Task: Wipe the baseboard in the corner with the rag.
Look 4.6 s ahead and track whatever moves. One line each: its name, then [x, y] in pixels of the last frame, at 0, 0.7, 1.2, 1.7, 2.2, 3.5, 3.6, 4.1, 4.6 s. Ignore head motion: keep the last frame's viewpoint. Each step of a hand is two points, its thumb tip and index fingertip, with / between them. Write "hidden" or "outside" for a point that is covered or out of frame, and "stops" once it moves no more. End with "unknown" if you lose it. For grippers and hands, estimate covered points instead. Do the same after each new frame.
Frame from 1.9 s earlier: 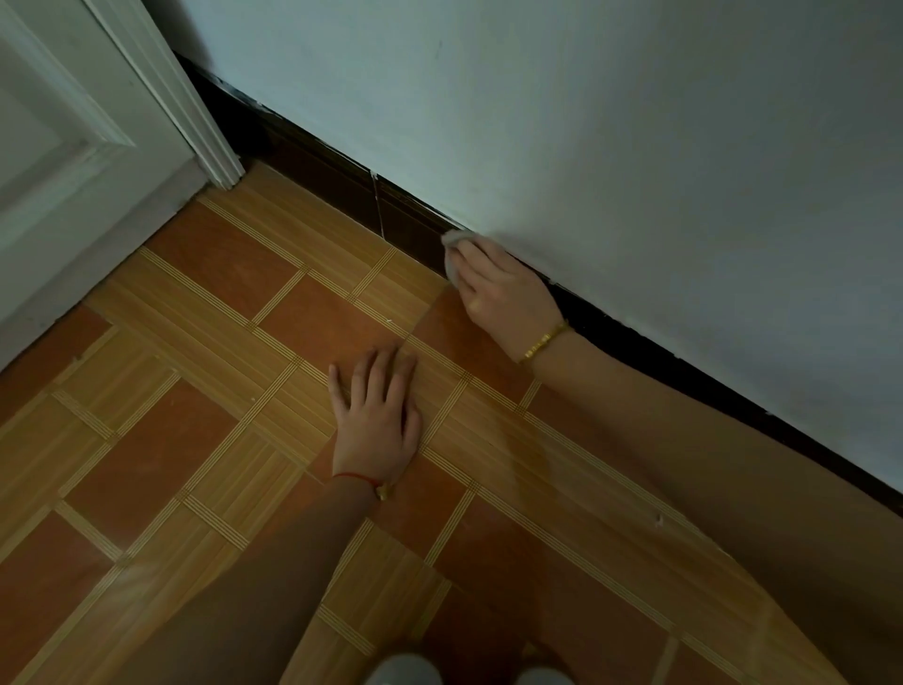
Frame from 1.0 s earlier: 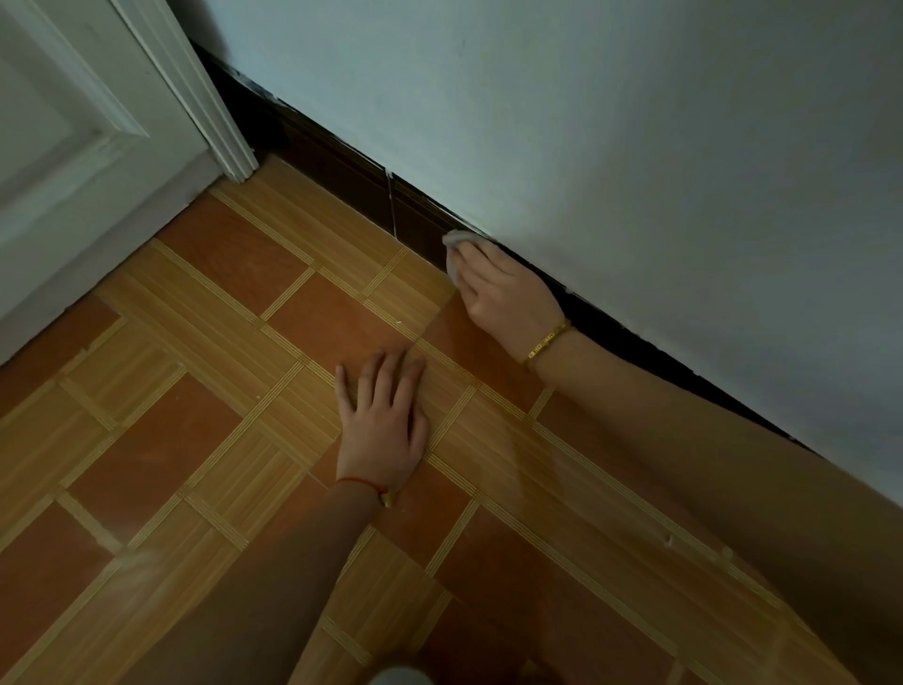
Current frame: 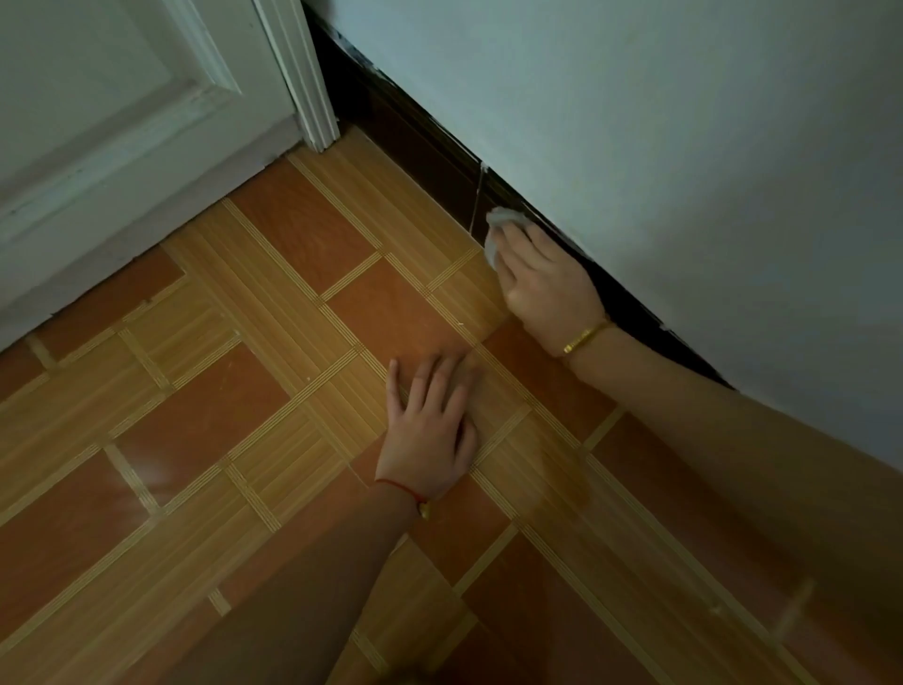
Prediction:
grey rag: [497, 229] [562, 285] [642, 371] [637, 350] [628, 359] [661, 361] [687, 402] [672, 399] [743, 465]
left hand: [472, 418]/[471, 369] [474, 419]/[472, 373] [473, 419]/[468, 374] [507, 437]/[509, 389] [516, 438]/[514, 393] [516, 439]/[514, 391] [515, 440]/[513, 392] [555, 458]/[561, 408] [564, 460]/[567, 412]
right hand: [526, 277]/[517, 251] [586, 328]/[575, 292] [668, 407]/[661, 373] [654, 388]/[636, 356] [641, 395]/[622, 365] [679, 403]/[661, 369] [716, 443]/[691, 405] [689, 436]/[677, 399] [770, 513]/[753, 477]

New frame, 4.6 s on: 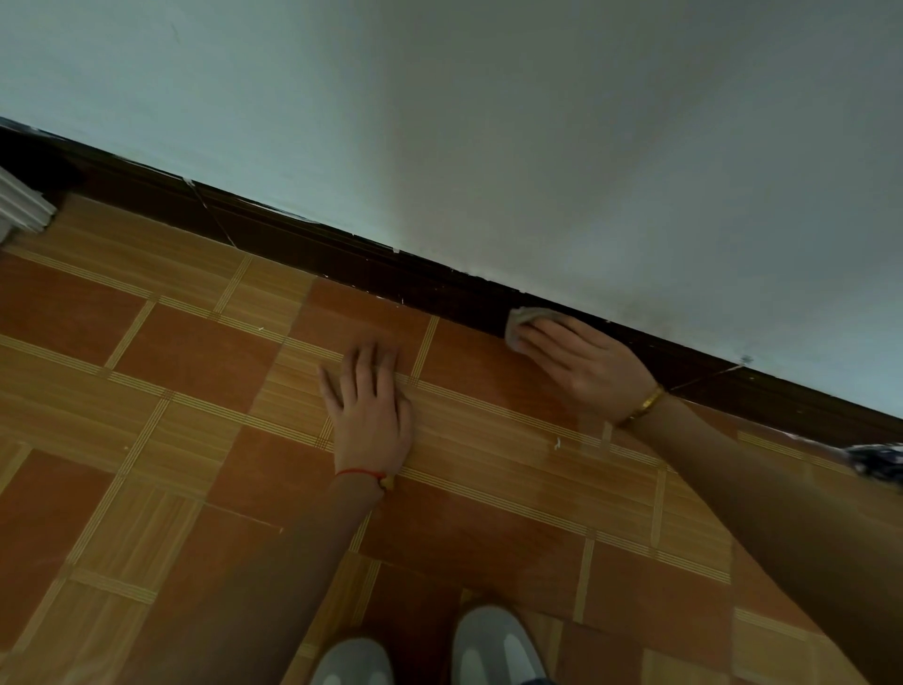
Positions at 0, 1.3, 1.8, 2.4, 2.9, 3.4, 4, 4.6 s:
grey rag: [518, 323] [440, 290] [534, 320] [494, 306] [583, 348] [548, 331] [578, 338] [637, 371]
left hand: [398, 392]/[387, 353] [399, 393]/[386, 354] [401, 398]/[392, 359] [436, 405]/[424, 363] [439, 399]/[428, 359] [438, 420]/[416, 380] [495, 431]/[473, 395] [496, 438]/[471, 396]
right hand: [551, 349]/[525, 328] [464, 314]/[441, 290] [571, 342]/[544, 322] [517, 335]/[496, 309] [625, 370]/[600, 351] [578, 354]/[551, 334] [609, 355]/[577, 336] [671, 390]/[648, 372]

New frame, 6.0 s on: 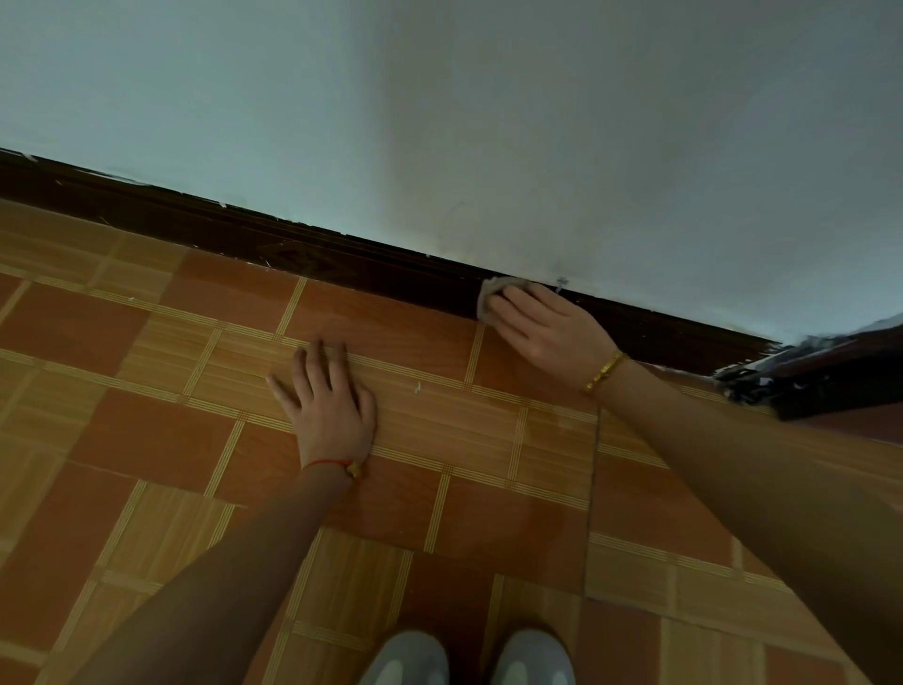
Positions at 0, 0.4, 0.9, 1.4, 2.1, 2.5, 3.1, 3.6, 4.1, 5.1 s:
grey rag: [490, 292] [579, 319] [504, 303] [510, 313] [583, 323] [596, 321] [682, 349] [586, 318] [668, 350] [710, 347]
left hand: [357, 385]/[336, 350] [417, 394]/[405, 358] [417, 396]/[404, 359] [417, 395]/[404, 358] [431, 397]/[424, 359] [482, 401]/[474, 362] stops
right hand: [519, 317]/[494, 302] [611, 341]/[585, 324] [531, 325]/[509, 310] [535, 330]/[514, 315] [618, 349]/[588, 329] [620, 342]/[594, 328] [714, 366]/[688, 352] [625, 349]/[594, 336] [698, 371]/[671, 352] [742, 368]/[715, 351]

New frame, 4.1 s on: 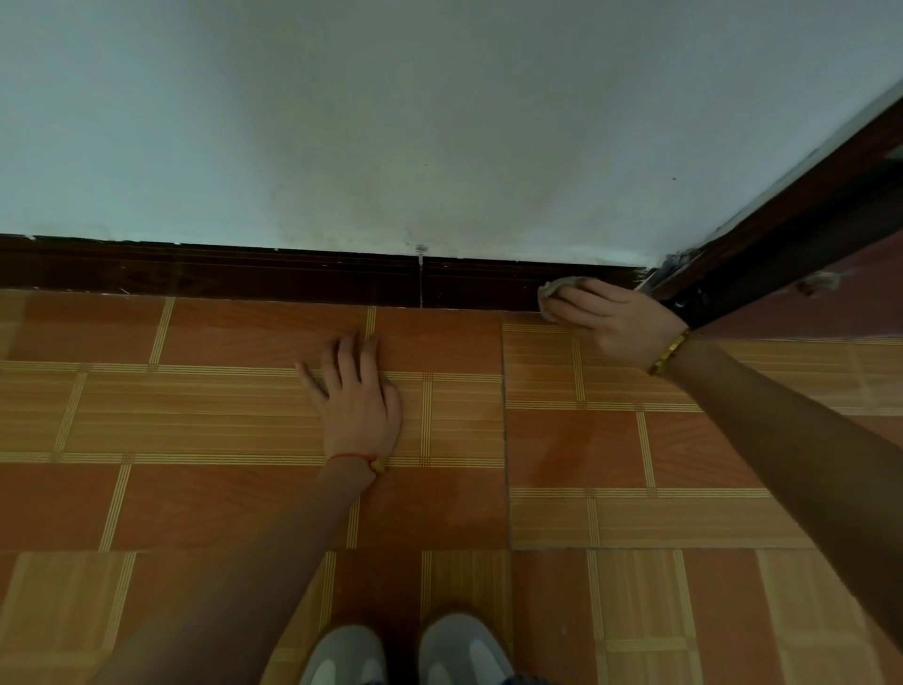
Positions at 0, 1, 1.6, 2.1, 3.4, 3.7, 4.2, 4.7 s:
grey rag: [550, 294] [586, 282] [486, 285] [563, 291] [176, 263] [38, 252] [104, 258] [42, 251]
left hand: [384, 380]/[371, 343] [384, 380]/[372, 344] [384, 380]/[372, 344] [374, 382]/[364, 347] [196, 426]/[167, 400] stops
right hand: [579, 308]/[555, 295] [616, 296]/[591, 285] [511, 307]/[486, 297] [588, 301]/[565, 289] [218, 286]/[205, 265] [119, 287]/[99, 279] [161, 275]/[129, 262] [125, 285]/[97, 276]

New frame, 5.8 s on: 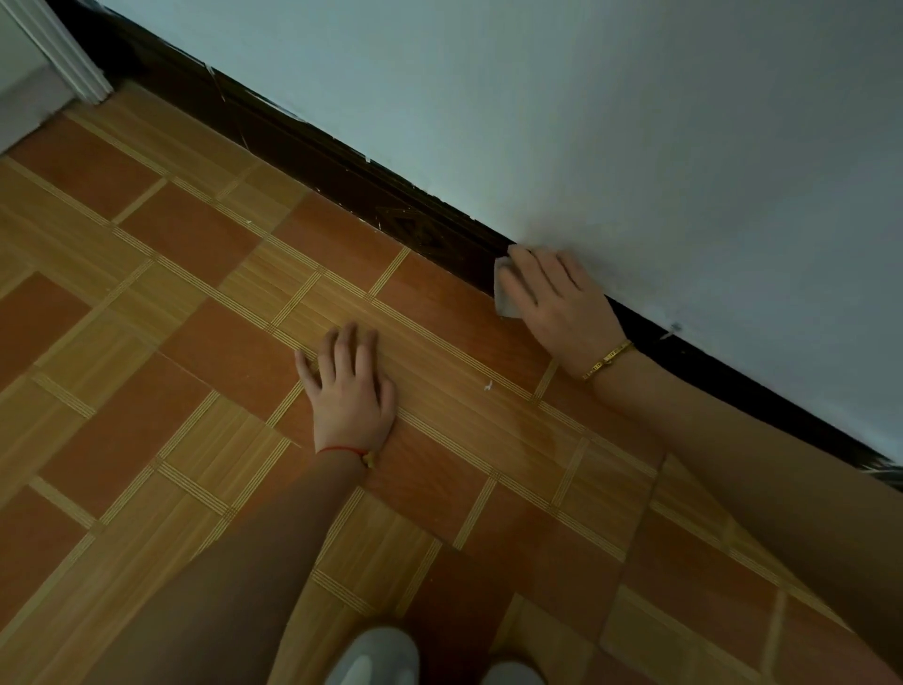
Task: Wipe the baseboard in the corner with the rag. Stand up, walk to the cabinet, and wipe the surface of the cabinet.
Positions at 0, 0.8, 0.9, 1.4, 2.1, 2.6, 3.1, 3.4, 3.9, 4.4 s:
grey rag: [505, 287] [534, 343] [543, 360] [522, 428] [556, 404] hidden hidden hidden hidden hidden
left hand: [385, 372]/[370, 337] [385, 384]/[387, 336] [390, 385]/[393, 337] [412, 412]/[428, 374] [398, 384]/[425, 363] unknown
right hand: [529, 279]/[510, 260] [529, 347]/[546, 321] [535, 360]/[544, 341] [534, 411]/[518, 404] [579, 381]/[545, 377] unknown

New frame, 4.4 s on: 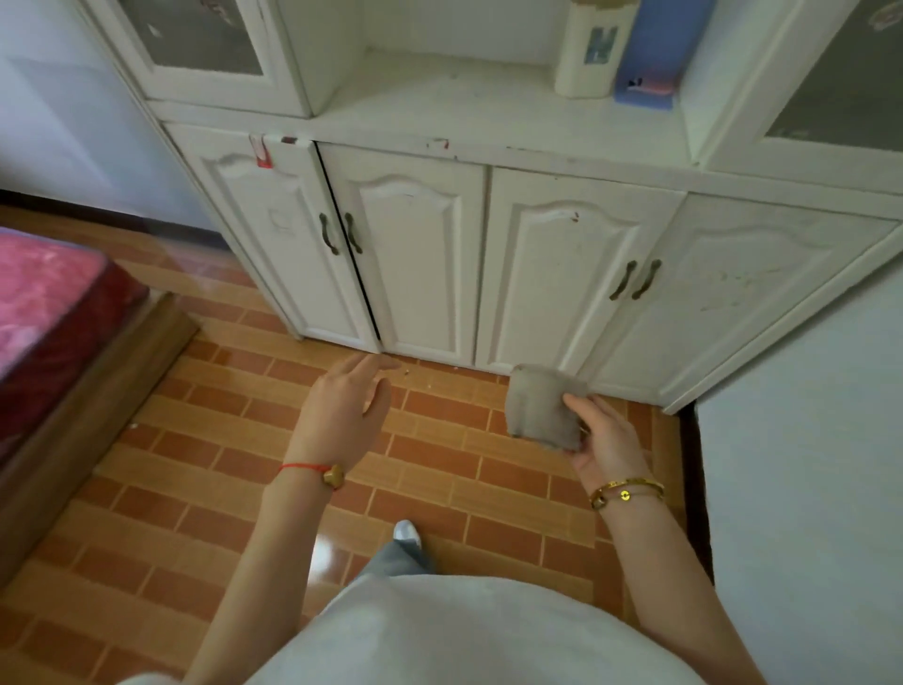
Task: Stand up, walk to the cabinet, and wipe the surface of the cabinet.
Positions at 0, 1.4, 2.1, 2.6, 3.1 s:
grey rag: [545, 407] [419, 97] [403, 37] [386, 44] [383, 47]
left hand: [383, 384]/[395, 368] [330, 81]/[342, 76] [359, 96]/[367, 99] stops
right hand: [562, 398]/[558, 390] [431, 91]/[425, 83] [406, 32]/[410, 38] [386, 32]/[400, 44] [382, 37]/[400, 50]

